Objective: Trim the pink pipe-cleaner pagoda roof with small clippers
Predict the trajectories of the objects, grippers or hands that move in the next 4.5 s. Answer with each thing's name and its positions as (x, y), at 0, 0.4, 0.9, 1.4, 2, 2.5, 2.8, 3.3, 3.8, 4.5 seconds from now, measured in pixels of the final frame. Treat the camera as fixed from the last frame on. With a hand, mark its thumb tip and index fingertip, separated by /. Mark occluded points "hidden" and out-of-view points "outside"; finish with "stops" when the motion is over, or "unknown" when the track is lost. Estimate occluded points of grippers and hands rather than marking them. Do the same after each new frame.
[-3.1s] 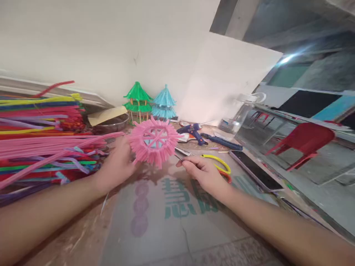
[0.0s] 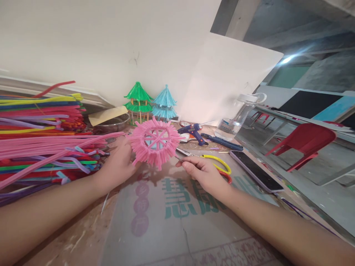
left hand: (146, 152)/(149, 152) (147, 153)/(150, 149) (147, 153)/(149, 152) (148, 152)/(150, 145) (149, 152)/(150, 149) (145, 151)/(150, 140) (147, 151)/(152, 154) (146, 152)/(153, 152) (149, 151)/(157, 145) (148, 150)/(157, 145)
right hand: (178, 162)/(174, 170) (180, 161)/(175, 169) (179, 161)/(176, 170) (179, 161)/(175, 170) (179, 162)/(175, 170) (185, 158)/(177, 168) (185, 157)/(175, 159) (182, 162)/(174, 167) stops

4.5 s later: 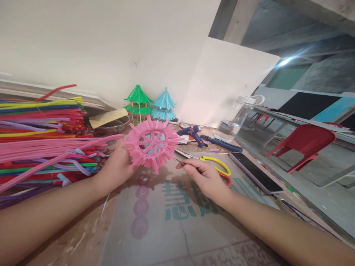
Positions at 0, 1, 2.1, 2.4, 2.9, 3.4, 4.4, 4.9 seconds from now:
left hand: (149, 152)/(157, 148) (150, 152)/(157, 146) (151, 153)/(157, 147) (149, 153)/(154, 150) (151, 155)/(153, 156) (149, 153)/(154, 150) (148, 154)/(151, 154) (148, 152)/(150, 142)

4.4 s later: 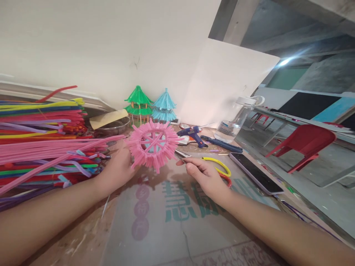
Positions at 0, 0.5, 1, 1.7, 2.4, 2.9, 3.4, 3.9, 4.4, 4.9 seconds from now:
left hand: (148, 155)/(152, 154) (148, 153)/(151, 143) unknown
right hand: (182, 162)/(176, 170) (182, 161)/(175, 166) (182, 163)/(177, 165) (186, 160)/(181, 163) (182, 166)/(178, 171) (180, 167)/(179, 176) stops

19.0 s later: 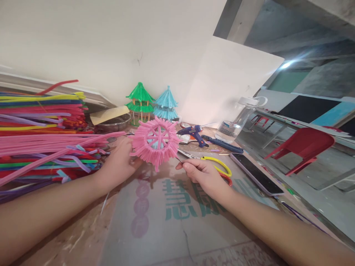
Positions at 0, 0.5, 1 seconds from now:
small metal clippers: (181, 162) (179, 174) (213, 141)
right hand: (180, 163)/(175, 172) (173, 180)/(169, 173) (205, 145)/(195, 135)

